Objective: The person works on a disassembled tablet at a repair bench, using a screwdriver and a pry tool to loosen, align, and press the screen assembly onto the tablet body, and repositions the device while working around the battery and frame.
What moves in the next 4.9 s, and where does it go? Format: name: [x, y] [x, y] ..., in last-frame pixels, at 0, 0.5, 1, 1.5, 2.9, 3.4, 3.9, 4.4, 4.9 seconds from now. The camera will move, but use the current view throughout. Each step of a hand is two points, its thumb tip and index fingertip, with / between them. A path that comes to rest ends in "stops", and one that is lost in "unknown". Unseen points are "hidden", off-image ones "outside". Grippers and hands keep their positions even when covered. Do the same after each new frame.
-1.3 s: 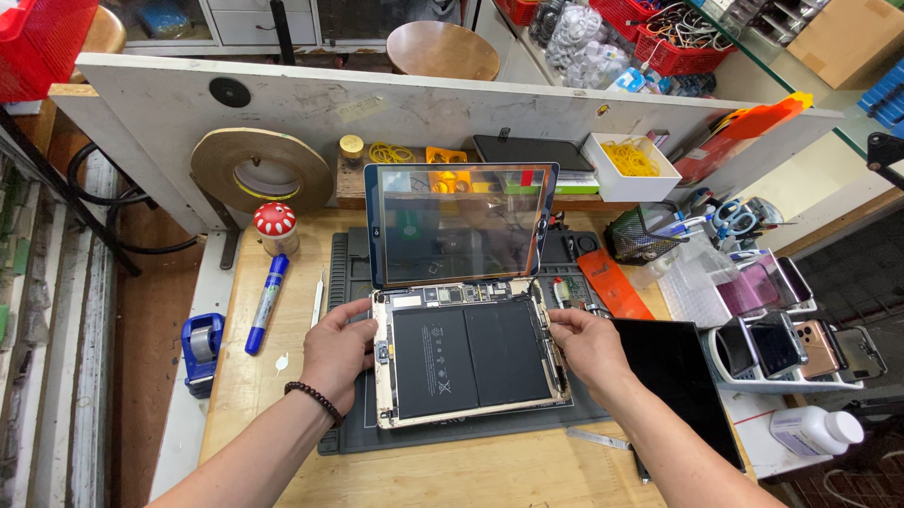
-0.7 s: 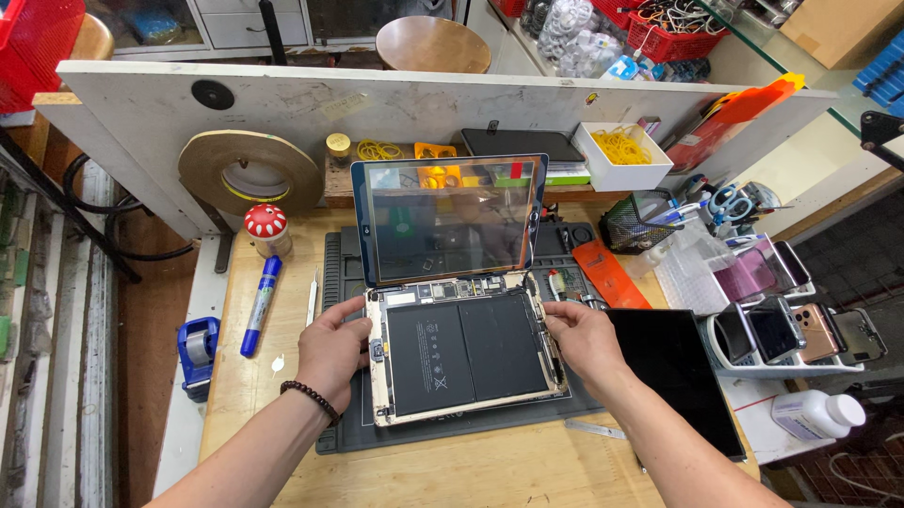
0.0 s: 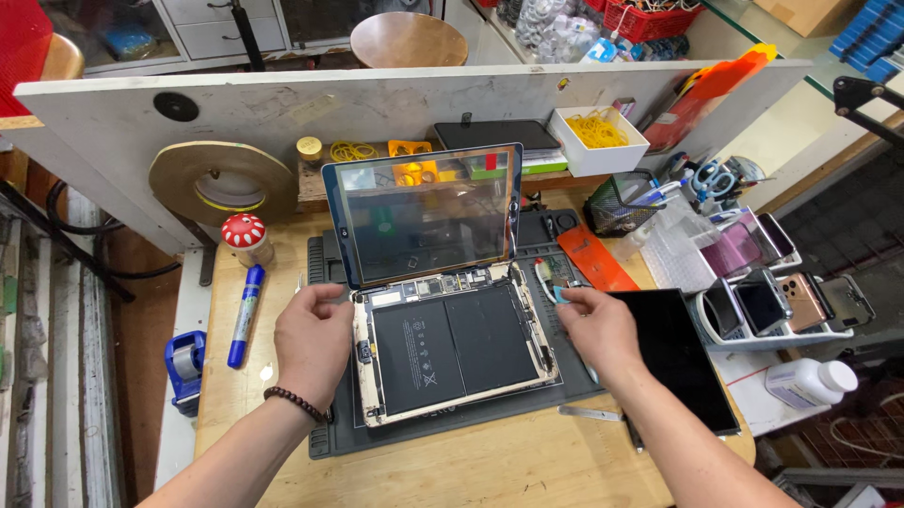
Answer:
black LCD panel with silver back: [670, 361] [648, 363] [651, 365] [652, 367] [502, 266] [698, 190] [684, 243] [619, 321] [629, 322]
left hand: [353, 308]/[345, 294] [584, 375]/[584, 369] [612, 380]/[592, 387] [623, 380]/[616, 385] [432, 243]/[452, 246] [545, 300]/[545, 219] [548, 280]/[569, 256] [512, 293]/[520, 296] [464, 312]/[464, 310]
right hand: [563, 307]/[564, 297] [689, 366]/[699, 359] [684, 367]/[696, 353] [680, 364]/[683, 355] [571, 276]/[555, 278] [692, 205]/[682, 201] [745, 198]/[688, 242] [704, 284]/[682, 271] [680, 266]/[664, 265]

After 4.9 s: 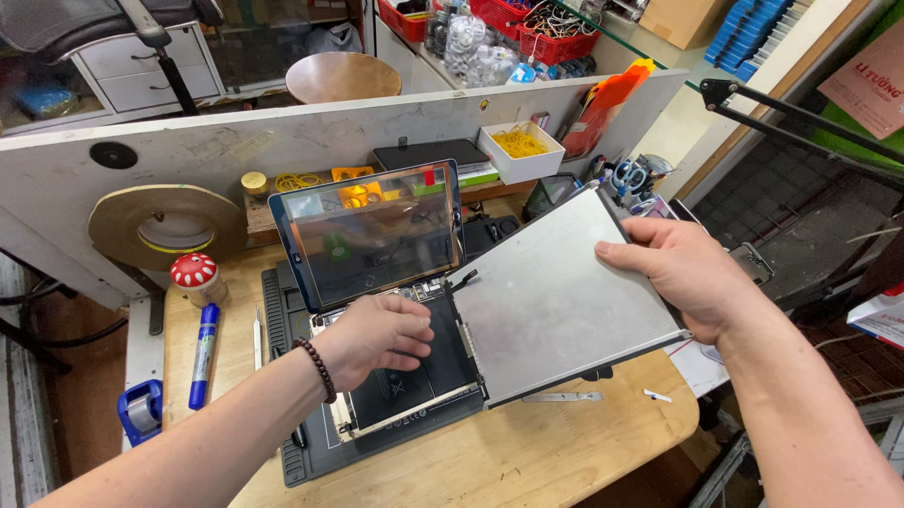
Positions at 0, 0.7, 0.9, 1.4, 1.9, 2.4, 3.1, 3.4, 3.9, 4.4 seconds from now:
black LCD panel with silver back: [562, 299] [547, 283] [531, 273] [517, 268] [601, 289] [693, 401] [635, 324] [605, 339] [597, 339] [607, 331]
left hand: [423, 320]/[424, 319] [411, 297]/[412, 299] [468, 272]/[464, 273] [449, 279]/[447, 278] [455, 245]/[454, 263] [520, 315]/[518, 315] [555, 283]/[559, 287] [543, 298]/[548, 294] [541, 284]/[535, 282] [512, 258]/[511, 259]
right hand: [601, 248]/[590, 250] [556, 237]/[572, 244] [533, 221]/[547, 224] [524, 223]/[542, 230] [641, 236]/[630, 240] [772, 401]/[748, 392] [722, 379]/[706, 352] [666, 412]/[648, 375] [645, 411]/[626, 373] [608, 365]/[600, 349]

